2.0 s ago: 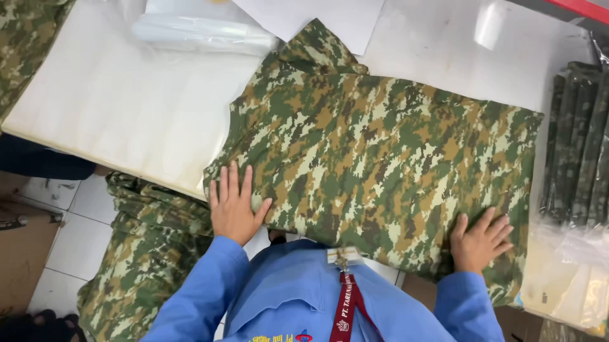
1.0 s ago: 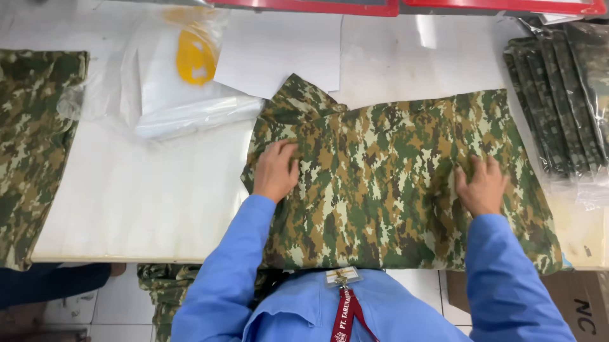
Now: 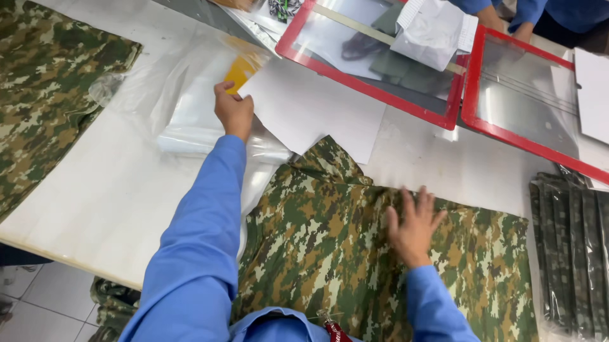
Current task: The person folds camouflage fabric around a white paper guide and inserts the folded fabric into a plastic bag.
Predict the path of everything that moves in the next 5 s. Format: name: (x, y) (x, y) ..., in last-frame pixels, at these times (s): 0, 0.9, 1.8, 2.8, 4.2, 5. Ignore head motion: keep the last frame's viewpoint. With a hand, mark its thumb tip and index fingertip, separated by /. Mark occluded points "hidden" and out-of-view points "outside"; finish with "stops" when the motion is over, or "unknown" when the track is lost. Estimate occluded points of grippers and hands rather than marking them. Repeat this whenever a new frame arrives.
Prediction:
camouflage T-shirt: (381, 261) (381, 261) (381, 261) (381, 261) (427, 243) (406, 282)
white paper guide: (314, 106) (227, 242) (362, 266) (327, 257) (311, 279) (317, 316)
left hand: (246, 99)/(231, 85) (124, 226)/(112, 200) (149, 315)/(147, 293) (160, 308)/(159, 291) (296, 254)/(280, 226) (266, 251)/(269, 223)
right hand: (388, 206)/(401, 186) (407, 228)/(382, 206) (417, 324)/(429, 330) (372, 305)/(388, 310) (328, 160)/(354, 130) (308, 292)/(303, 286)

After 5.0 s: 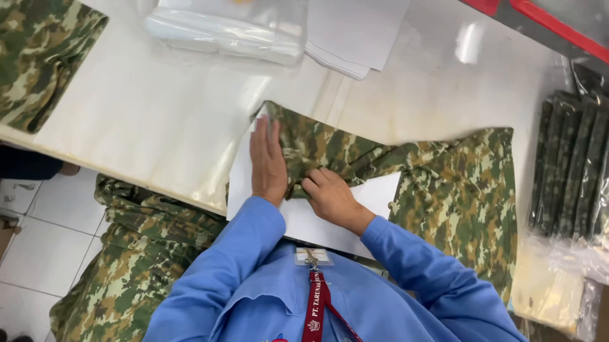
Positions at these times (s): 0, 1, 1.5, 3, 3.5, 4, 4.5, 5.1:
camouflage T-shirt: (404, 190) (475, 213) (458, 212) (401, 186) (380, 153) (408, 154) (394, 168) (403, 186)
white paper guide: (319, 217) (318, 210) (301, 202) stops
left hand: (271, 151)/(274, 119) (288, 153)/(288, 167) (277, 187)/(297, 168) (271, 160)/(280, 137) (275, 94)/(276, 92) (277, 96)/(274, 74) (266, 95)/(267, 76) (300, 140)/(294, 129)
right hand: (312, 194)/(307, 186) (550, 206)/(562, 211) (539, 221)/(534, 215) (305, 132)/(315, 102) (299, 128)/(310, 98) (319, 125)/(330, 94) (491, 165)/(517, 164) (347, 174)/(342, 170)

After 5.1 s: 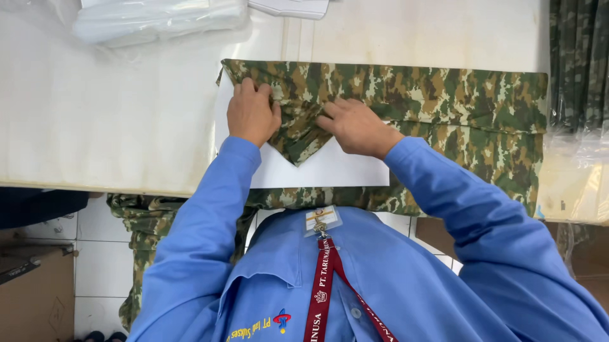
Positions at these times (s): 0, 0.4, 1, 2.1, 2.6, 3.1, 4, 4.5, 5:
camouflage T-shirt: (395, 123) (400, 119) (398, 146) (350, 130) (351, 110) (360, 116) (384, 107) (364, 95) (335, 118)
left hand: (276, 105)/(267, 96) (249, 141)/(193, 133) (283, 247)/(280, 244) (264, 127)/(241, 91) (246, 117)/(233, 84) (245, 114)/(218, 89) (247, 120)/(247, 114) (244, 122)/(210, 103) (242, 123)/(199, 104)
right hand: (334, 128)/(328, 125) (430, 181)/(432, 177) (534, 228)/(526, 217) (283, 90)/(305, 83) (259, 109)/(252, 99) (263, 110)/(259, 106) (273, 81)/(270, 73) outside (259, 102)/(251, 103)

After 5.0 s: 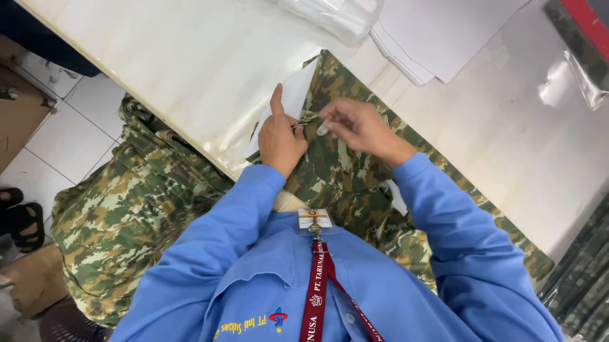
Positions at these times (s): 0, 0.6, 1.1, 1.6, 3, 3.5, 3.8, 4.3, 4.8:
camouflage T-shirt: (376, 181) (358, 172) (364, 172) (429, 220) (414, 209) (425, 220) (433, 236) (356, 172) (319, 149)
white paper guide: (297, 90) (297, 90) (297, 90) (297, 90) (297, 90) (297, 90) (297, 90) (297, 90) (316, 143)
small clear plastic clip: (323, 128) (301, 120) (303, 125) (311, 135) (311, 135) (311, 135) (311, 135) hidden hidden
left hand: (297, 128)/(275, 88) (295, 131)/(274, 82) (292, 130)/(273, 79) (298, 125)/(277, 77) (404, 226)/(431, 204) (405, 222)/(415, 225) (402, 226)/(424, 225) (252, 96)/(284, 118) (275, 130)/(275, 112)
right hand: (327, 125)/(320, 122) (299, 112)/(297, 114) (303, 116)/(299, 121) (339, 162)/(336, 136) (498, 284)/(517, 299) (526, 309)/(577, 310) (595, 333)/outside (294, 130)/(313, 84) (356, 142)/(367, 125)

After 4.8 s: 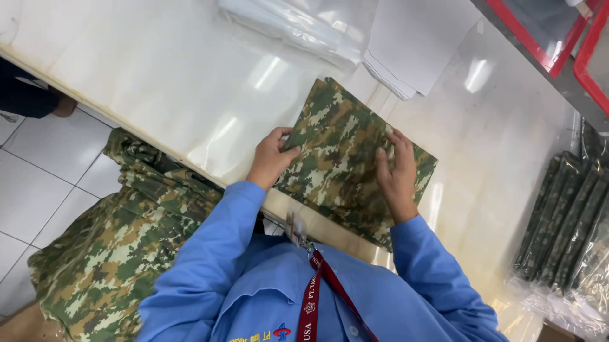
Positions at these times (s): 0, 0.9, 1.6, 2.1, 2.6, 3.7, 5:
camouflage T-shirt: (350, 160) (419, 169) (433, 180) (439, 181) (448, 191) (465, 185) (449, 206)
white paper guide: (336, 165) (368, 224) (380, 235) (389, 242) hidden hidden hidden
left hand: (302, 148)/(295, 131) (382, 260)/(387, 255) (347, 181)/(341, 185) (367, 205)/(368, 180) (377, 218)/(369, 218) (466, 170)/(461, 167) (371, 223)/(378, 203)
right hand: (381, 149)/(387, 133) (446, 171)/(464, 137) (419, 241)/(419, 239) (437, 234)/(437, 233) (446, 246)/(449, 254) (474, 145)/(493, 133) (430, 266)/(444, 263)

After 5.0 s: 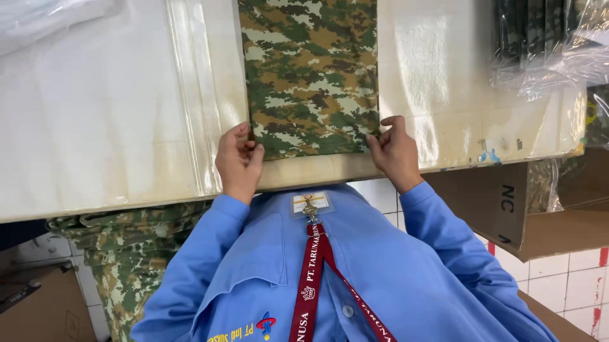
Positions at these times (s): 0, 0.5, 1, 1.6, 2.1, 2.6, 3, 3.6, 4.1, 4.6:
camouflage T-shirt: (310, 71) (310, 73) (309, 74) (304, 72) (304, 72) (315, 61) (321, 49) (313, 55) (307, 53) (304, 50)
white paper guide: hidden hidden hidden (284, 152) (273, 155) (316, 153) (332, 149) (331, 153) (330, 152) (314, 148)
left hand: (259, 148)/(246, 125) (265, 154)/(256, 110) (268, 157)/(270, 122) (269, 145)/(257, 108) (257, 139)/(259, 147) (306, 146)/(313, 129) (300, 134)/(318, 126) (311, 137)/(312, 140) (304, 139)/(315, 138) (266, 145)/(274, 140)
right hand: (369, 138)/(384, 125) (376, 141)/(367, 129) (374, 135)/(372, 121) (279, 145)/(276, 131) (276, 146)/(282, 147) (374, 152)/(378, 130) (387, 137)/(380, 135) (381, 142)/(373, 138) (376, 142)/(375, 144) (371, 137)/(376, 136)

